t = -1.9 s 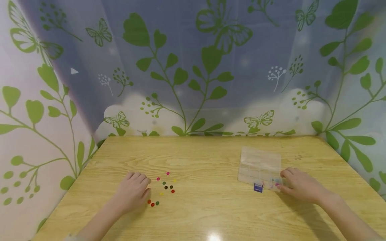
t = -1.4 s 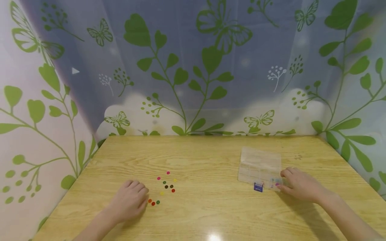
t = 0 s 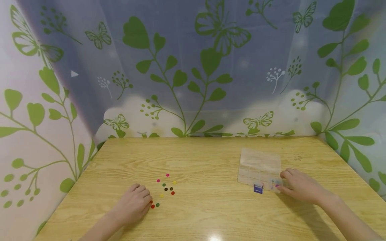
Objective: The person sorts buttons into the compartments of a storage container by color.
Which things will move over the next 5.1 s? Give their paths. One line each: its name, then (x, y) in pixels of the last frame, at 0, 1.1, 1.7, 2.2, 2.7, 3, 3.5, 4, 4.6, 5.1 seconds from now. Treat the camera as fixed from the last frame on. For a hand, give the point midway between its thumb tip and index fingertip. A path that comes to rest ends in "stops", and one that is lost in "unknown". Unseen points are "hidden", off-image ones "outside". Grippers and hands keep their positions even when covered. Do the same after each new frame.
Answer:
orange-red button: (151, 202) hidden hidden (186, 179) (201, 177) (209, 176) (221, 174) (236, 175) hidden hidden
left hand: (154, 198) (163, 181) (172, 177) (184, 174) unknown

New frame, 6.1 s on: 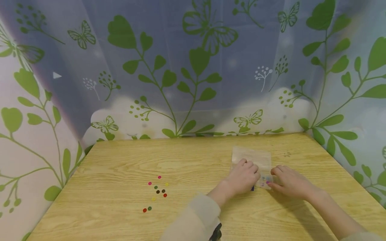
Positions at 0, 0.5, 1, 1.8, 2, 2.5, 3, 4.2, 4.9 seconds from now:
left hand: (252, 174) (252, 173) (249, 170) (224, 161) (215, 158) (193, 154) (177, 155) (159, 171) (160, 174)

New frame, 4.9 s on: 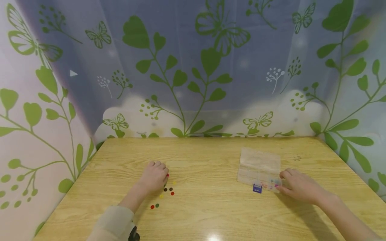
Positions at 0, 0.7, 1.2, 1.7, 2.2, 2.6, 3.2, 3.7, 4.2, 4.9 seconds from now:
left hand: (168, 173) (168, 172) (167, 173) (167, 173) (170, 171) (171, 167) (180, 162) (190, 162) (205, 162) (224, 163)

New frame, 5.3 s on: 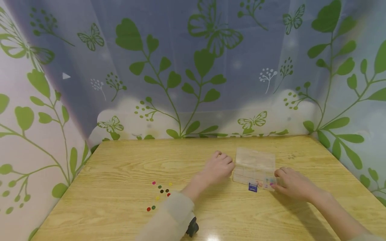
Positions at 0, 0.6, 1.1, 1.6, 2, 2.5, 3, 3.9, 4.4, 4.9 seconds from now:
left hand: (229, 164) (241, 168) (246, 170) (246, 173) (246, 173) (241, 170) (227, 165) (209, 167) (190, 164) (173, 164)

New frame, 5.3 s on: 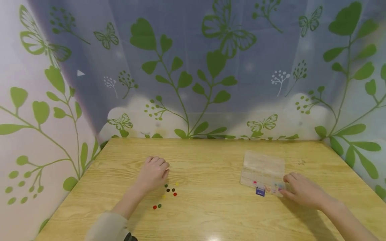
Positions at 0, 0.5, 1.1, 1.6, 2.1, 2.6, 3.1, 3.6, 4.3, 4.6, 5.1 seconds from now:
left hand: (170, 166) (159, 172) (161, 177) (162, 179) (162, 177) (164, 175) (168, 174) (174, 172) (184, 170) unknown

